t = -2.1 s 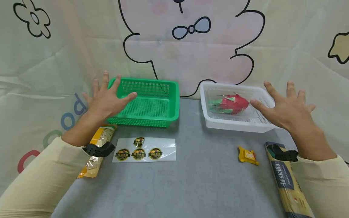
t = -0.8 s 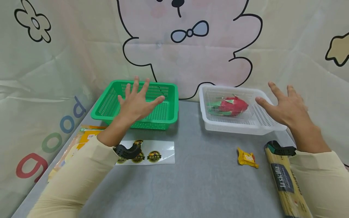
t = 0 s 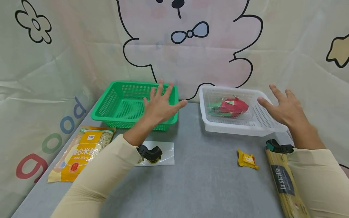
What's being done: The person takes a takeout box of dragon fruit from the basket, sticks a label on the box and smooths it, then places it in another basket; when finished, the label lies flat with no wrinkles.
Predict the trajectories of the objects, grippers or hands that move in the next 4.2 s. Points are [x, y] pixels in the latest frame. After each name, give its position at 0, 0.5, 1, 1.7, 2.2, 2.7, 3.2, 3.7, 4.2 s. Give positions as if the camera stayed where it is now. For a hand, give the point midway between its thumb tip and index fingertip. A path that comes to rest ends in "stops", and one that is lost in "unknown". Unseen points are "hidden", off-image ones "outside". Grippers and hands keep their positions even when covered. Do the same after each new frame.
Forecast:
right hand: [272, 92] [270, 94] [268, 94] [265, 95] [263, 95] [259, 95] [255, 98] [249, 103] [246, 104]

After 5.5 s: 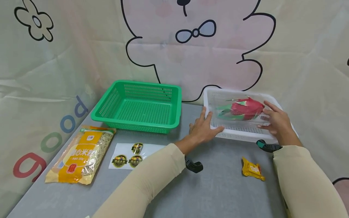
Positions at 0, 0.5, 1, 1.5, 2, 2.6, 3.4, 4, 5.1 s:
clear takeout box of dragon fruit: [242, 109] [248, 107] [254, 106] [255, 105] [253, 106] [251, 113] [238, 130] [229, 141] [214, 159]
left hand: [220, 118] [220, 118] [221, 118] [222, 105] [224, 98] [221, 101] [211, 119] [201, 132] [192, 155]
right hand: [267, 103] [275, 102] [283, 99] [287, 98] [288, 99] [288, 106] [278, 127] [271, 142] [252, 163]

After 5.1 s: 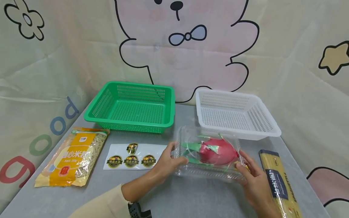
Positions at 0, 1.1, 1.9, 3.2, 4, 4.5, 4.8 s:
clear takeout box of dragon fruit: [209, 153] [204, 160] stops
left hand: [187, 151] [182, 159] stops
right hand: [242, 157] [234, 162] [235, 160] [231, 140] [219, 140] stops

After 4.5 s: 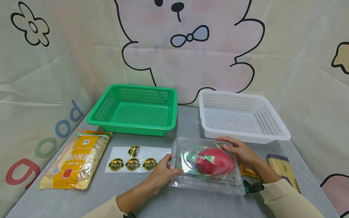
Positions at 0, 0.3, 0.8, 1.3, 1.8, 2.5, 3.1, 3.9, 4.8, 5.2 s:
left hand: [182, 164] [183, 164] [183, 163] [176, 156] [169, 150] [152, 139] [137, 134] [131, 141] [133, 149] [131, 149]

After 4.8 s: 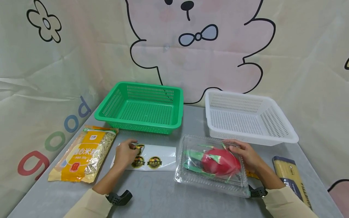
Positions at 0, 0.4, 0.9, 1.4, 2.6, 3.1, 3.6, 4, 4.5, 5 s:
round black and gold label: [139, 149] [139, 148] [138, 146] [140, 144] [158, 139] [170, 137] [184, 138] [194, 141] [203, 144] [211, 148]
left hand: [138, 146] [137, 146] [136, 145] [140, 141] [160, 139] [172, 138] [186, 140] [197, 142] [206, 144] [213, 147]

